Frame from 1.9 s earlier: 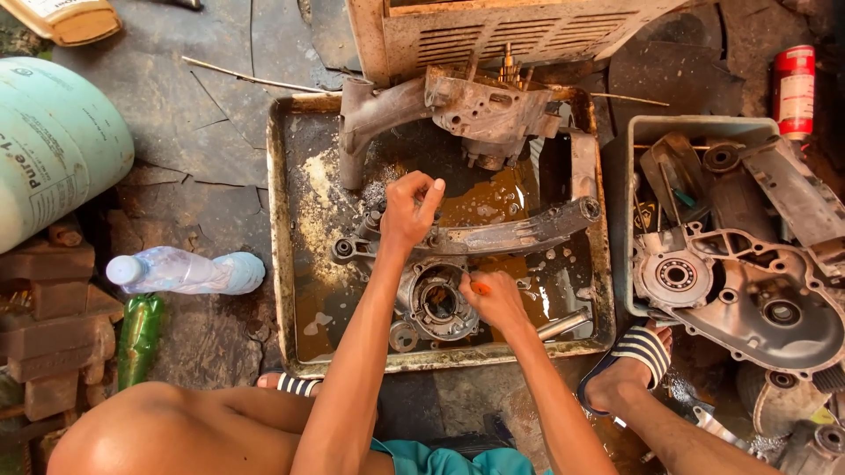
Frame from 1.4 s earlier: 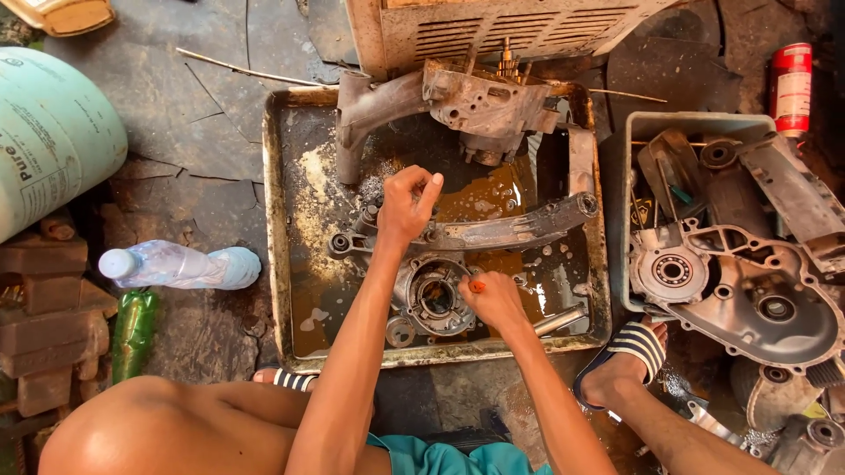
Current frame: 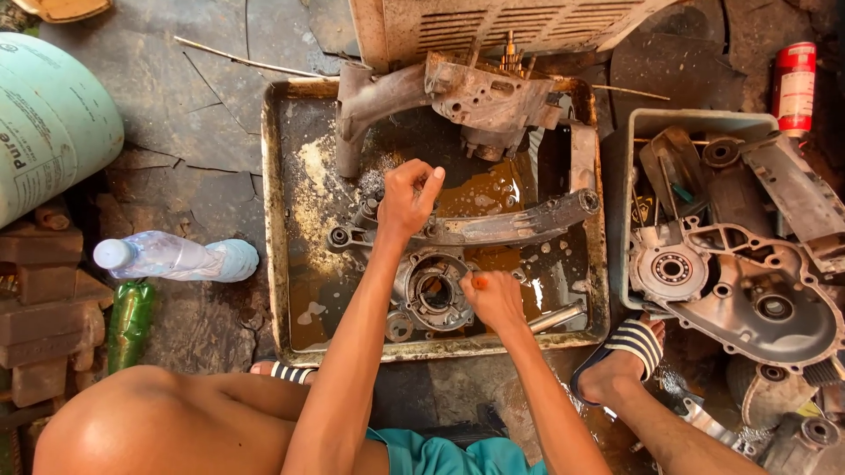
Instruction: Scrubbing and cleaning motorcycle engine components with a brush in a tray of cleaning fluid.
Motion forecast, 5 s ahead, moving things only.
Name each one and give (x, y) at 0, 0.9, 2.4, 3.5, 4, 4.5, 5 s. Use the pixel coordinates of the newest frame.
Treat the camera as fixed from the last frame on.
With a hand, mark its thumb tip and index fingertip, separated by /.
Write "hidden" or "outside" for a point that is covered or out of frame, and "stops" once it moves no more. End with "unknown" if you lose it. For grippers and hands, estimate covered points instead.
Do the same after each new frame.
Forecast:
orange-handled brush: (477, 281) (476, 280) (481, 260) (510, 288) (481, 288) stops
left hand: (438, 165)/(437, 187) (445, 168)/(439, 188) (456, 182)/(443, 198) stops
right hand: (465, 279)/(481, 302) (462, 271)/(477, 295) (463, 261)/(495, 277) (490, 273)/(499, 295) (473, 294)/(492, 310) (464, 286)/(489, 309) (465, 288)/(492, 312)

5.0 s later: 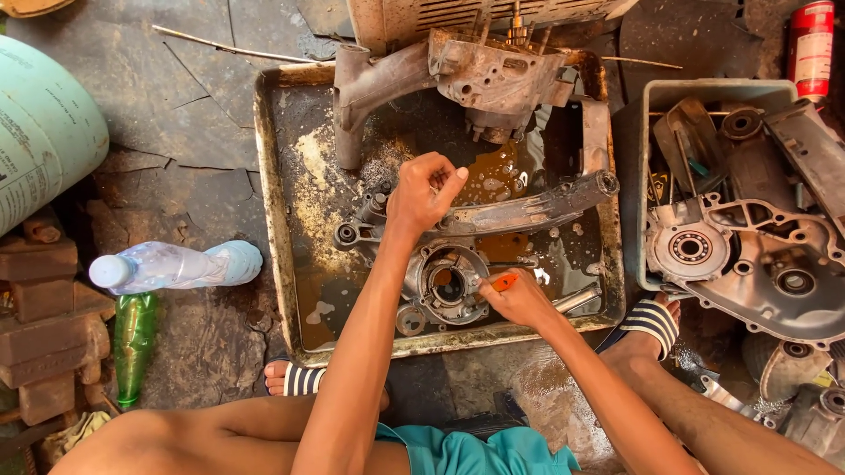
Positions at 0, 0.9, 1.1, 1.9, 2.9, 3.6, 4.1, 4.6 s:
orange-handled brush: (499, 282) (459, 300) (452, 314) (464, 273) (469, 261) (451, 260) (451, 252) (447, 262)
right hand: (479, 281)/(509, 304) (455, 304)/(473, 314) (455, 321)/(465, 319) (448, 263)/(446, 281) (454, 253)/(473, 282) (437, 255)/(454, 288) (434, 258)/(454, 279) (431, 267)/(456, 289)

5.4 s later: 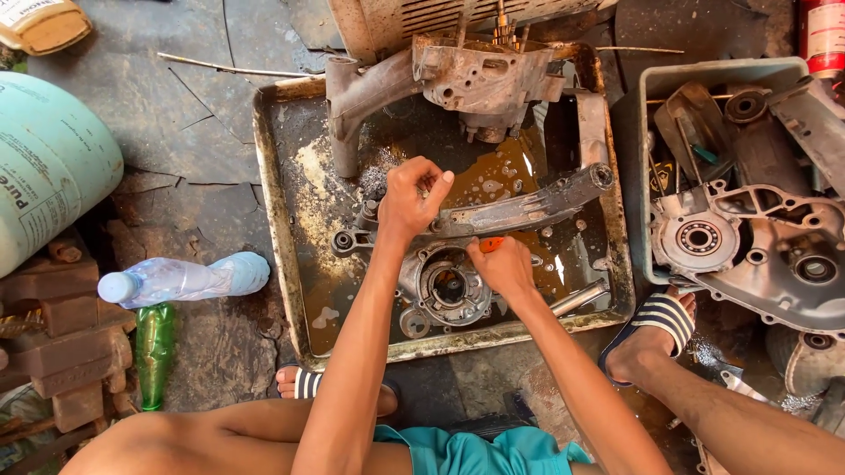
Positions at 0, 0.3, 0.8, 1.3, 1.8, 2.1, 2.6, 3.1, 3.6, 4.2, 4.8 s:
orange-handled brush: (486, 245) (534, 250) (555, 263) (533, 275) (536, 283) (555, 279) (592, 295) (554, 298) (554, 307) (548, 308) (538, 313)
right hand: (470, 247)/(488, 271) (524, 244)/(523, 261) (540, 261)/(542, 258) (533, 257)/(513, 270) (557, 266)/(524, 275) (561, 264)/(540, 272) (600, 278)/(580, 275) (567, 281)/(538, 288) (570, 289)/(540, 298) (565, 292)/(538, 299) (551, 295)/(523, 301)

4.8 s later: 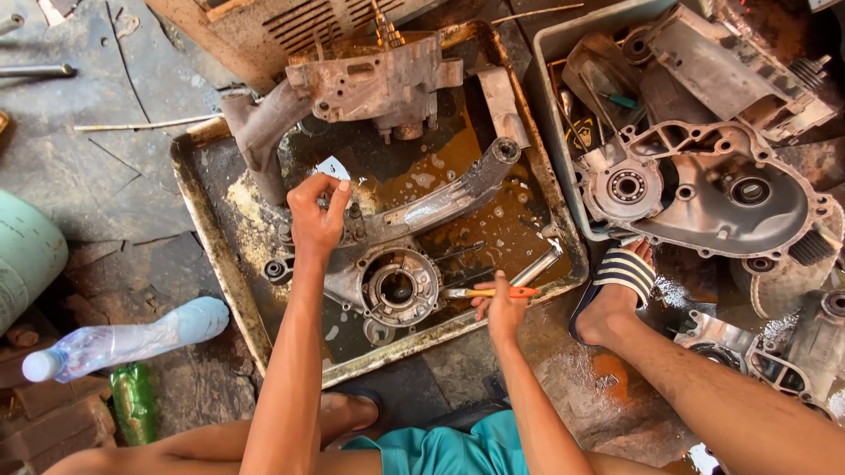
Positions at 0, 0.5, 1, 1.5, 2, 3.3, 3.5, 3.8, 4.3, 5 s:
orange-handled brush: (491, 293) (482, 297) (485, 309) (480, 311) (494, 301) (404, 274) (409, 269) (407, 274) (432, 271) (418, 266)
left hand: (341, 174)/(347, 193) (341, 173)/(346, 193) (342, 174)/(347, 192) (346, 177)/(349, 195) (313, 173)/(342, 191) (318, 171)/(342, 190) (320, 173)/(342, 191) (321, 173)/(343, 191) (320, 173)/(342, 191) (328, 173)/(345, 191)
right hand: (499, 273)/(476, 285) (483, 277)/(465, 293) (493, 291)/(472, 299) (487, 295)/(467, 306) (501, 288)/(482, 294) (398, 256)/(383, 277) (413, 249)/(392, 266) (406, 257)/(388, 274) (431, 253)/(413, 256) (404, 249)/(390, 258)

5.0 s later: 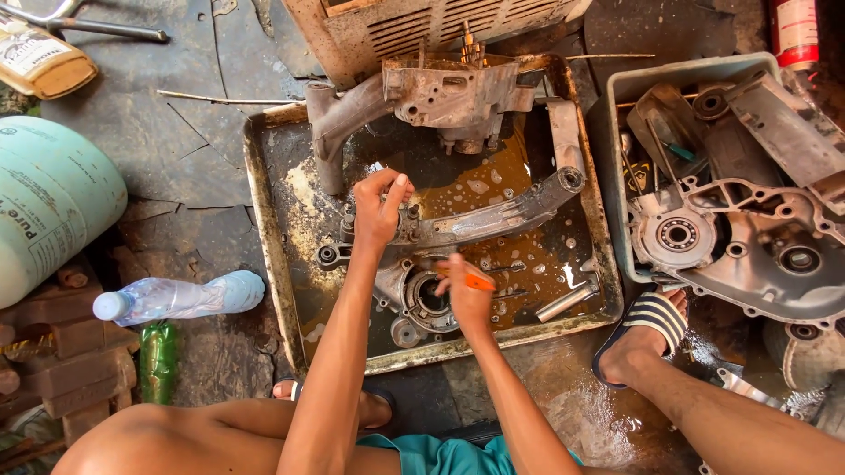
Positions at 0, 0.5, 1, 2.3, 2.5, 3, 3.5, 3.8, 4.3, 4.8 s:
orange-handled brush: (465, 276) (464, 258) (450, 262) (499, 277) (429, 297) (414, 295) (433, 233) (426, 226) (456, 207) (477, 220)
left hand: (404, 172)/(413, 192) (408, 172)/(415, 192) (410, 173)/(415, 194) (364, 161)/(391, 173) (351, 152)/(370, 161) (318, 216)/(332, 225) stops
right hand: (456, 257)/(439, 263) (449, 240)/(438, 256) (432, 247)/(432, 275) (491, 255)/(481, 254) (422, 282)/(415, 268) (406, 277)/(393, 271) (418, 217)/(404, 235) (413, 211)/(402, 237) (447, 191)/(431, 211) (474, 199)/(452, 214)

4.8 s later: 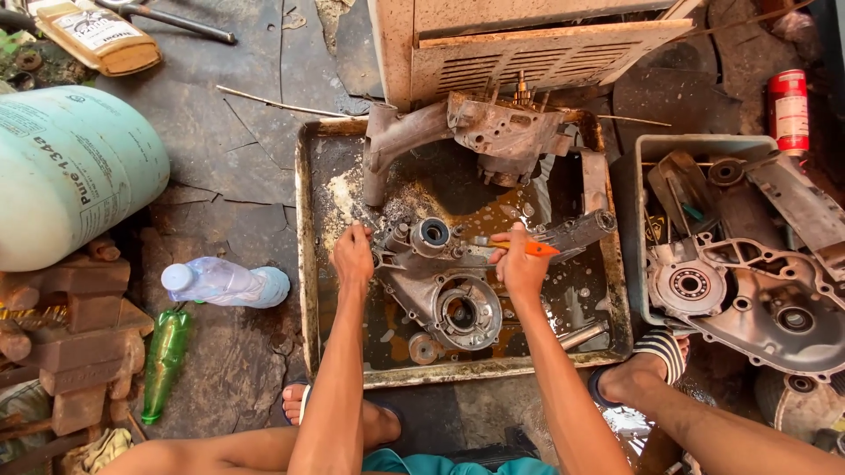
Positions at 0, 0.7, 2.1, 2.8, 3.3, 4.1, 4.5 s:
orange-handled brush: (518, 245) (530, 301) (433, 314) (412, 261) (415, 246) (411, 249) (397, 268)
right hand: (518, 226)/(493, 237) (522, 287)/(510, 293) (425, 307)/(414, 301) (403, 250)/(393, 271) (402, 237)/(392, 261) (397, 242)/(386, 266) (386, 257)/(383, 280)

